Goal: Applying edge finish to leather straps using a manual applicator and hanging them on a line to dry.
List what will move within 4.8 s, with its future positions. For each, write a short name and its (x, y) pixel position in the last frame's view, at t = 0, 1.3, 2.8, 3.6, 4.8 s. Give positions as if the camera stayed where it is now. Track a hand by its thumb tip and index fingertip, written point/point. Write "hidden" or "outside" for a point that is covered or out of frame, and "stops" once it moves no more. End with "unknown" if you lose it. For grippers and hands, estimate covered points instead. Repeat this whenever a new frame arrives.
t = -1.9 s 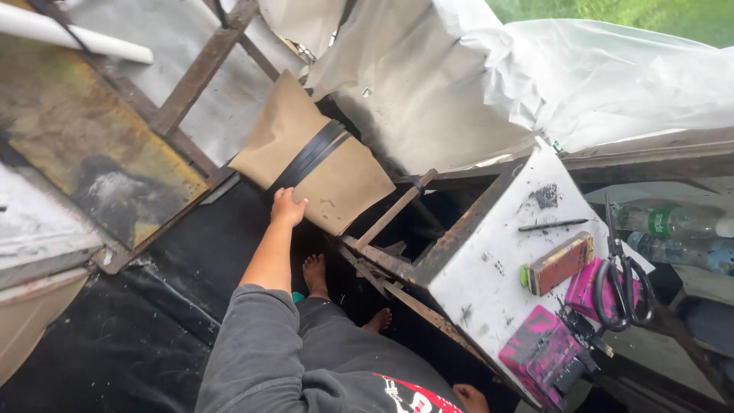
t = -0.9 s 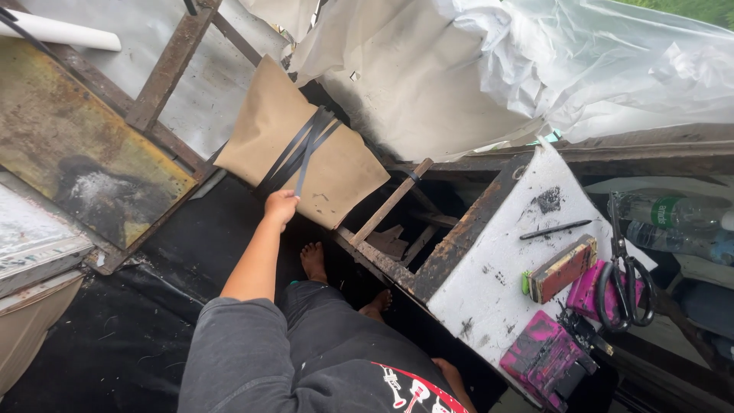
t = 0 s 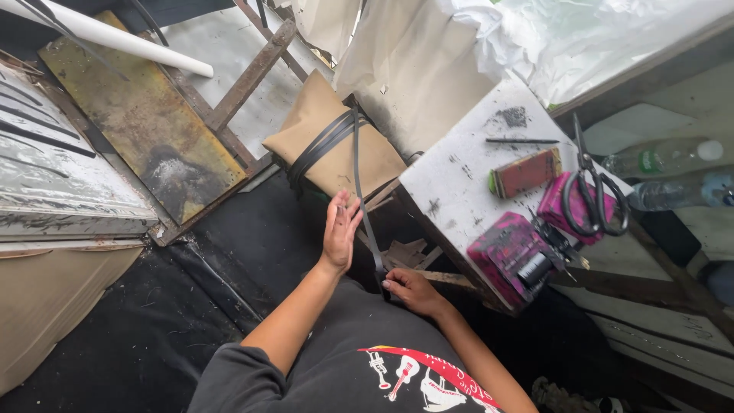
black leather strap: (359, 195) (437, 313) (468, 303) (466, 243) (515, 209)
left hand: (340, 205)/(344, 191) (439, 316)/(438, 304) (405, 249)/(425, 243) (424, 224)/(433, 216) (499, 200)/(506, 197)
right hand: (385, 283)/(386, 287) (508, 376)/(494, 360) outside (580, 351)/(575, 345) (554, 271)/(563, 268)

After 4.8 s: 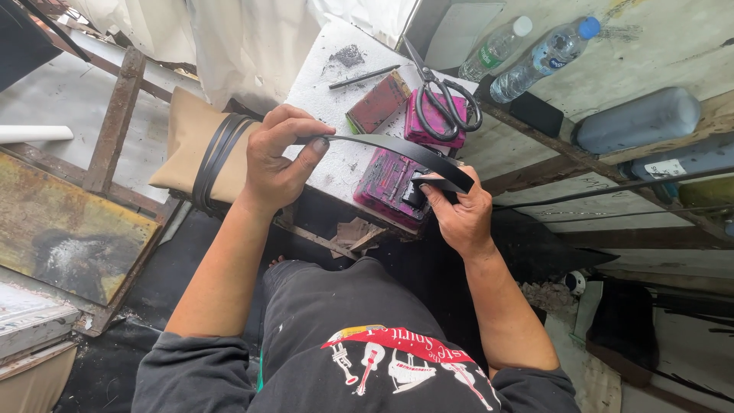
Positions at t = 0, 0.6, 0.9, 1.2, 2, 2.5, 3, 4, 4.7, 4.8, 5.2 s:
black leather strap: (384, 142) (369, 134) (355, 120) (340, 106) (329, 111) (368, 153) (300, 132) (312, 136) (418, 181) (425, 183) (432, 189)
left hand: (325, 135)/(334, 130) (300, 126)/(309, 121) (280, 122)/(289, 117) (251, 111)/(261, 106) (221, 114)/(227, 107) (350, 159)/(354, 143) (390, 171)/(400, 171) (399, 176)/(411, 175) (400, 175)/(413, 176) (399, 174)/(412, 176) (408, 174)/(412, 178)
right hand: (425, 183)/(429, 176) (427, 181)/(428, 178) (427, 182)/(427, 179) (426, 181)/(420, 175) (423, 180)/(412, 171) (419, 178)/(412, 181) (424, 179)/(415, 182) (462, 194)/(451, 198) (516, 221)/(506, 223) (524, 226)/(514, 228) (554, 242)/(547, 244)

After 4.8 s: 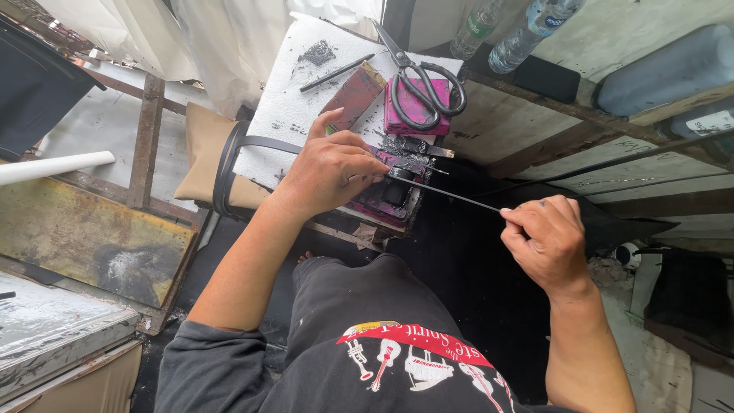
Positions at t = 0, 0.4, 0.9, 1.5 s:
black leather strap: (401, 179) (411, 183) (428, 192) (452, 198)
right hand: (517, 214)/(504, 217) (557, 227)/(547, 230) (609, 256)/(601, 255) (670, 281)/(661, 277)

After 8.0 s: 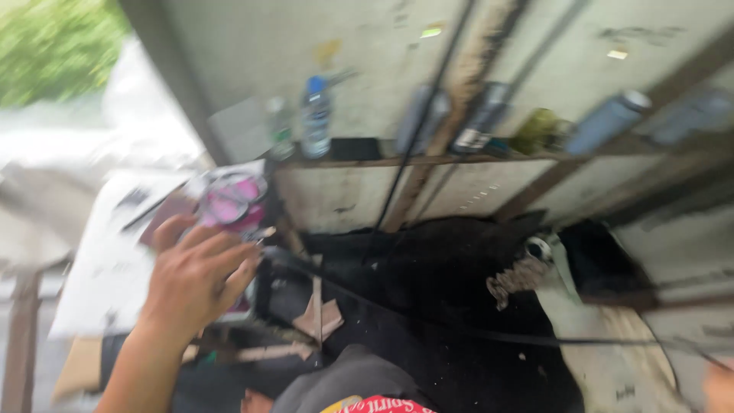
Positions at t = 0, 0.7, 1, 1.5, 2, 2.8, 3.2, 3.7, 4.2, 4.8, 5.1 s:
black leather strap: (470, 333) (411, 327) (456, 345) (542, 329) outside outside outside outside outside outside outside
left hand: (259, 262)/(256, 262) (400, 219)/(396, 230) (572, 248)/(561, 256) outside outside outside outside unknown

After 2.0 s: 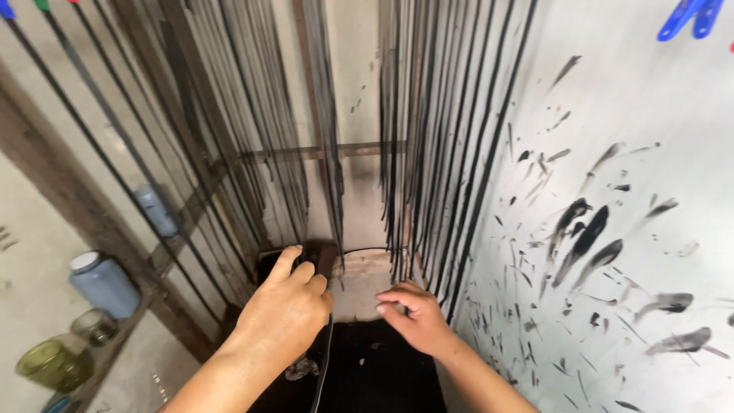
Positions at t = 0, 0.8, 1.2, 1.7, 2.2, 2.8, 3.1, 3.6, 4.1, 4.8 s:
black leather strap: (326, 361) (377, 319) (410, 272) (446, 246) (488, 233) (512, 221) (528, 210) (552, 209) (552, 206) (545, 201)
blue clothespin: (692, 17) (692, 17) (692, 17) (692, 17) outside outside outside outside outside outside
left hand: (305, 307)/(311, 309) (355, 251)/(349, 259) (362, 192)/(358, 192) (541, 126)/(587, 72) (723, 34)/outside outside outside outside outside outside
right hand: (392, 308)/(390, 300) (368, 260)/(369, 264) (424, 211)/(427, 205) (493, 180)/(492, 187) (522, 168)/(526, 164) (584, 124)/(591, 122) (613, 104)/(621, 106) (624, 95)/(631, 94) (630, 91)/(632, 89) (623, 85)/(644, 54)

